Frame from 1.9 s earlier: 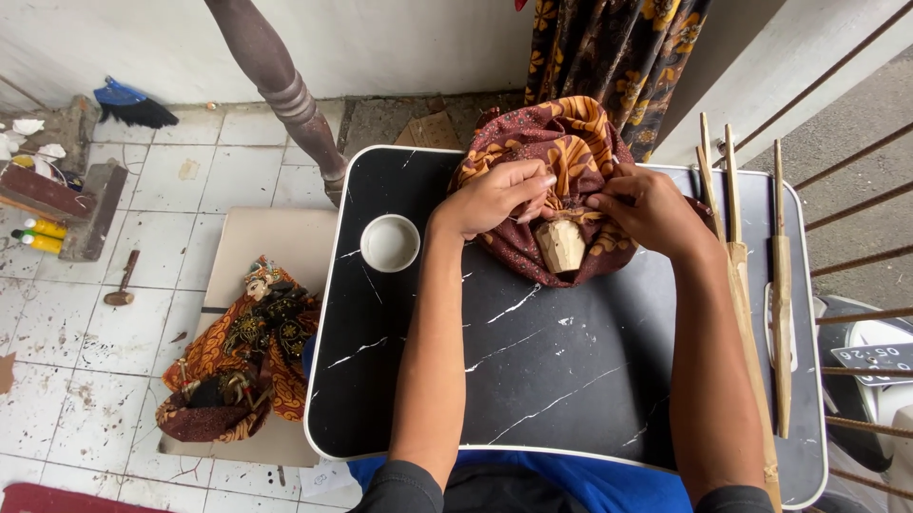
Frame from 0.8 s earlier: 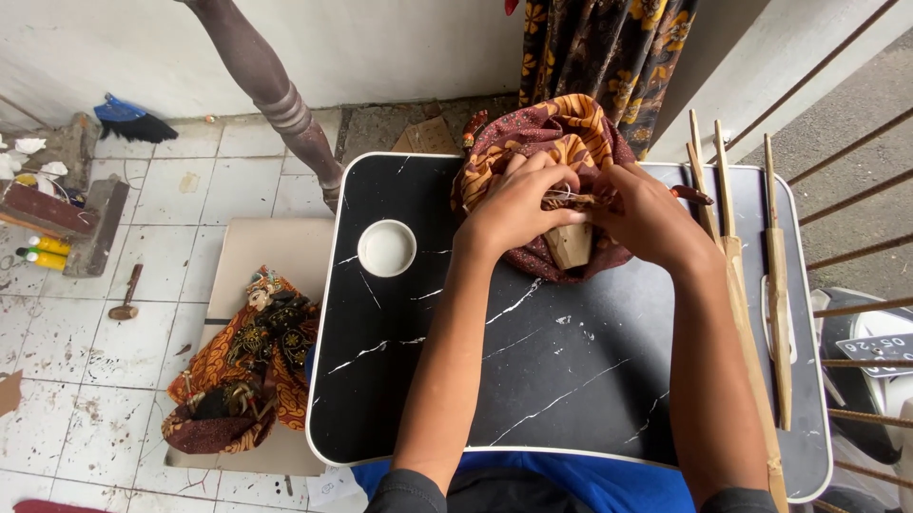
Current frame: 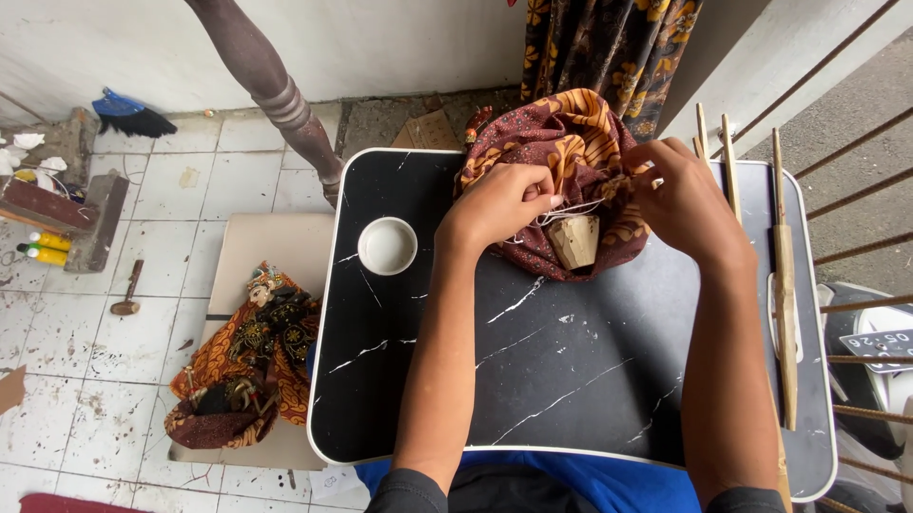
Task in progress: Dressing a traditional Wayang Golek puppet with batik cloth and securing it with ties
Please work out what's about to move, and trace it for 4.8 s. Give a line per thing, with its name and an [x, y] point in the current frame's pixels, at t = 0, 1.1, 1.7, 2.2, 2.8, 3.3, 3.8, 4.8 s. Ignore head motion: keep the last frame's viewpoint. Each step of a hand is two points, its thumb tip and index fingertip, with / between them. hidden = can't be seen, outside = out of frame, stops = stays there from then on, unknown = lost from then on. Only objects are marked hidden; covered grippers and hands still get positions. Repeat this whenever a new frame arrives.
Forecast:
white string: [573, 208] [585, 212] [612, 189] [570, 210] [575, 172] [613, 177] [632, 179] [513, 213]
left hand: [551, 200]/[549, 206] [572, 202]/[575, 201] [573, 229]/[563, 197] [549, 243]/[550, 201] [536, 149]/[538, 135] [597, 181]/[603, 143] [625, 181]/[628, 136] [392, 119]/[417, 105]
right hand: [646, 188]/[628, 163] [603, 217]/[624, 188] [728, 136]/[733, 131] [625, 211]/[610, 183] [630, 176]/[647, 173] [653, 159]/[650, 174] [657, 183]/[671, 192] [642, 214]/[624, 164]

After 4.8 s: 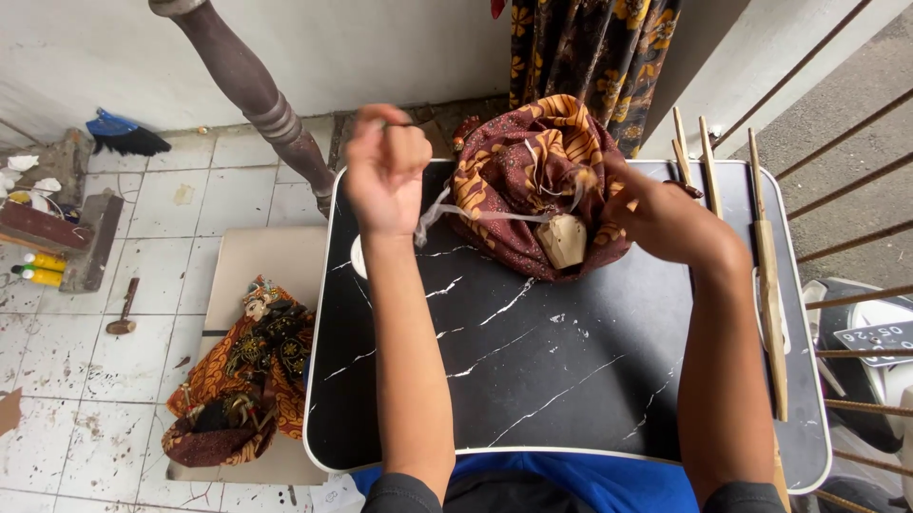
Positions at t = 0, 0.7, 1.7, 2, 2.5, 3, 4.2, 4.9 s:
wooden puppet wrapped in maroon batik cloth: [545, 188] [548, 194] [548, 194] [548, 194] [548, 194] [548, 194] [548, 194] [564, 196]
white string: [492, 215] [566, 172] [542, 164] [546, 165] [569, 179] [575, 182] [580, 209] [536, 226]
left hand: [372, 128]/[395, 114] [557, 169]/[559, 183] [525, 145]/[541, 155] [531, 141]/[543, 161] [541, 139]/[549, 168] [532, 145]/[543, 167] [555, 174]/[550, 202] [533, 191]/[521, 212]
right hand: [620, 213]/[602, 166] [599, 214]/[589, 199] [654, 196]/[645, 175] [566, 202]/[582, 231] [626, 166]/[619, 171] [643, 159]/[653, 176] [648, 161]/[646, 183] [636, 161]/[635, 177]

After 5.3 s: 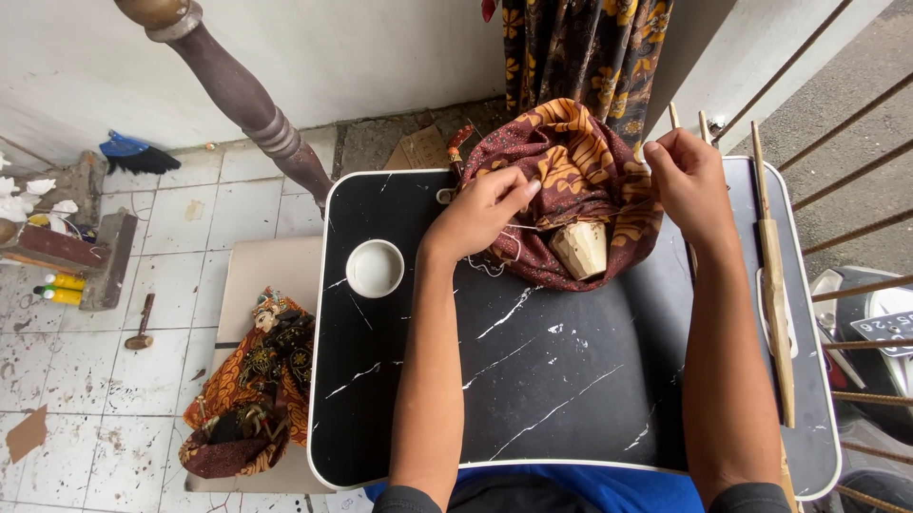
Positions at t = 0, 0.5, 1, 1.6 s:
white string: [531, 228] [530, 222] [531, 260] [516, 279]
left hand: [531, 185]/[525, 208] [463, 153]/[481, 168] [549, 178]/[539, 190] [553, 237]/[543, 248]
right hand: [652, 147]/[647, 163] [710, 140]/[715, 169] [680, 172]/[670, 174] [628, 220]/[628, 228]

